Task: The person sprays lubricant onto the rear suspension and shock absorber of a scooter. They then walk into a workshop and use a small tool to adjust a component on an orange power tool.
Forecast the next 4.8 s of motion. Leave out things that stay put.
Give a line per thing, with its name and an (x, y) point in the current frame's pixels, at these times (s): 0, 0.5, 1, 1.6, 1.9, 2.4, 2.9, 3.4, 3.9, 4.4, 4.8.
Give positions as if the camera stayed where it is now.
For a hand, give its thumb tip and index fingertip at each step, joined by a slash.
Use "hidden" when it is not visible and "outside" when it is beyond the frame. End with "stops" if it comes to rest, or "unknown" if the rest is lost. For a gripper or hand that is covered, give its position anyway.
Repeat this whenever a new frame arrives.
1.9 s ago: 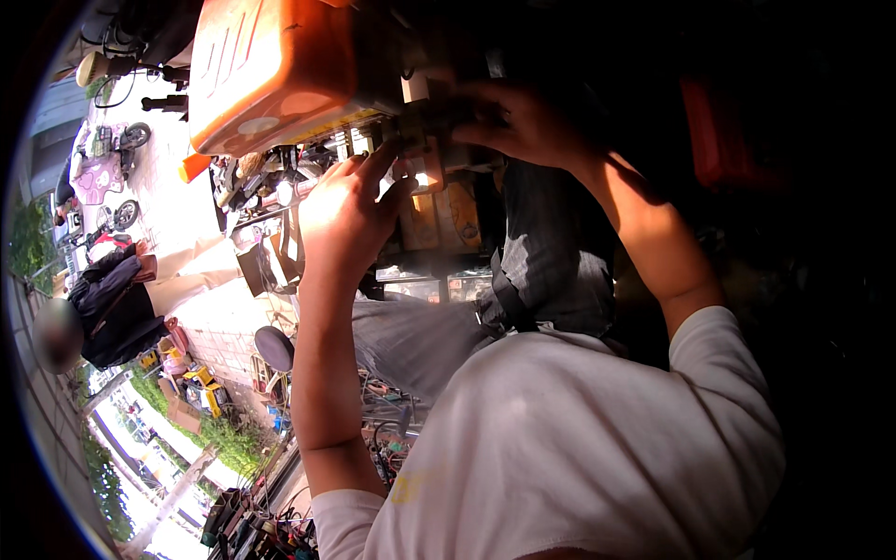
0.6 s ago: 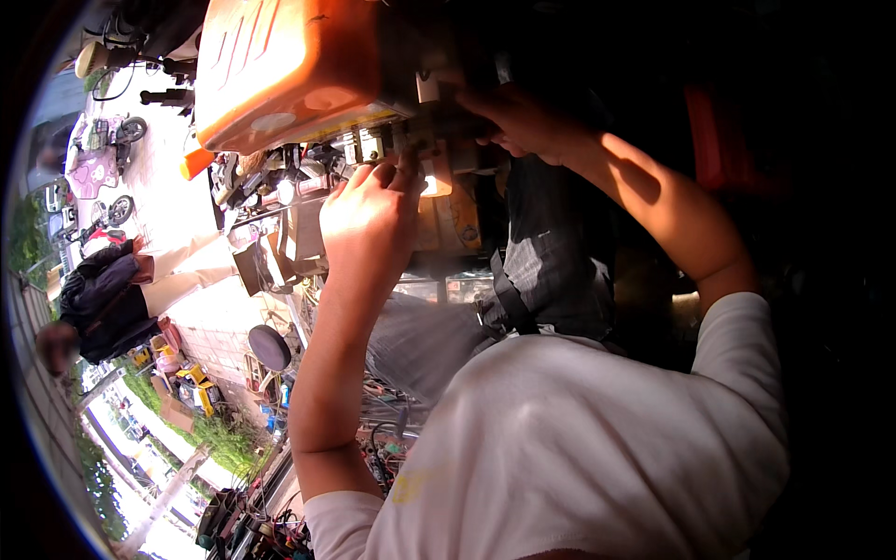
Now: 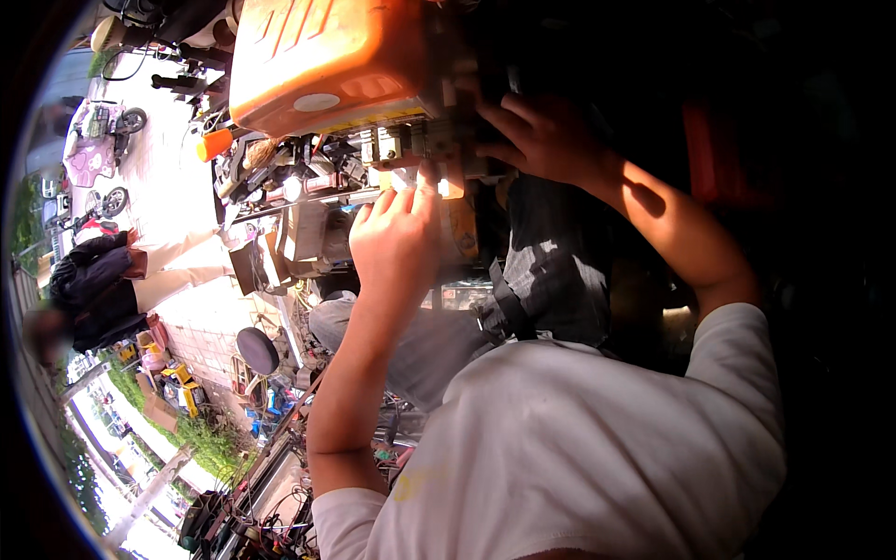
small metal key: hidden (442, 191) (456, 223) (373, 167) (379, 161) (373, 170) stops
black clamp handle: hidden hidden (371, 168) (334, 151) (352, 142) stops
left hand: (423, 207)/(425, 166) (451, 220)/(442, 191) (460, 232)/(468, 227) (342, 155)/(333, 139) (344, 119)/(370, 135) (357, 148)/(354, 115) (352, 140)/(364, 131) (355, 148)/(354, 114) (343, 122)/(362, 134) (358, 155)/(358, 122) (337, 131)/(357, 144)
right hand: (485, 155)/(488, 107) (512, 135)/(497, 105) (469, 204)/(443, 147) (405, 176)/(393, 169) (407, 174)/(394, 168) (401, 173)/(377, 154) (400, 175)/(378, 150) (398, 174)/(370, 141) (399, 175)/(369, 134) stops

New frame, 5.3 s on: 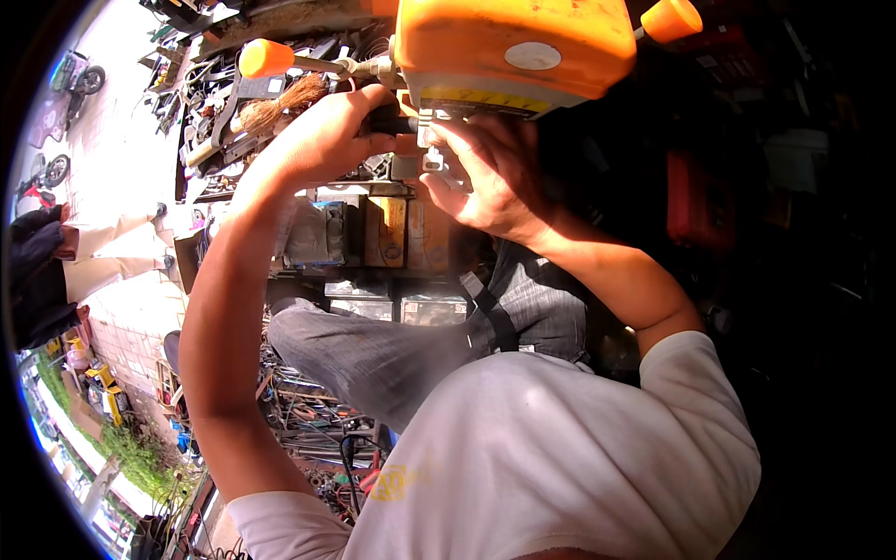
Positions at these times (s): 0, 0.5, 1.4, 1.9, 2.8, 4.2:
long metal lever with orange knob: (266, 59) (266, 59) (266, 59) (266, 59) (325, 8) (345, 27)
short lever with orange knob: (671, 18) (671, 18) (678, 23) (672, 28) hidden (677, 89)
left hand: (387, 144)/(396, 109) (387, 138)/(391, 106) outside outside outside outside
right hand: (439, 172)/(435, 120) (437, 174)/(436, 122) (610, 76)/outside (600, 66)/outside (609, 62)/(647, 11) (617, 66)/(655, 61)

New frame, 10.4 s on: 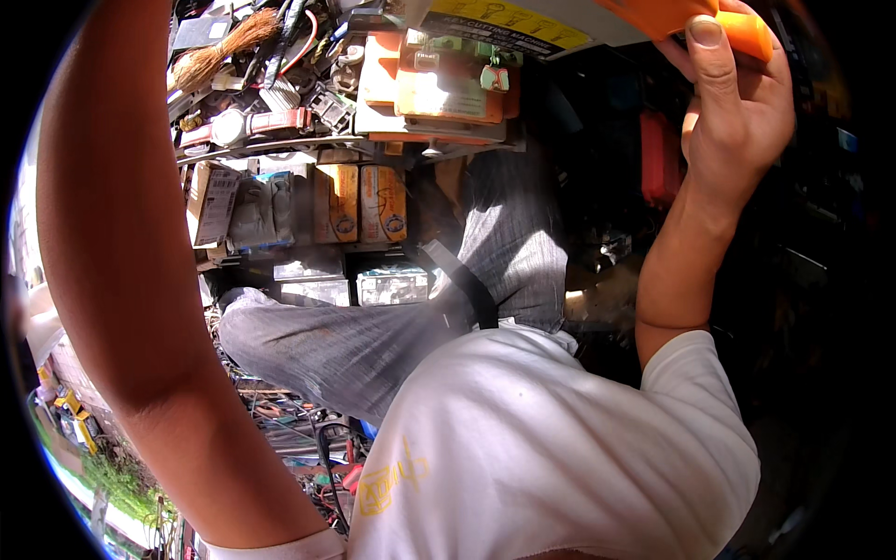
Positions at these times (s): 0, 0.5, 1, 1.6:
right hand: (701, 19)/outside (716, 32)/(709, 11) (689, 27)/(718, 0) (702, 30)/(716, 12)

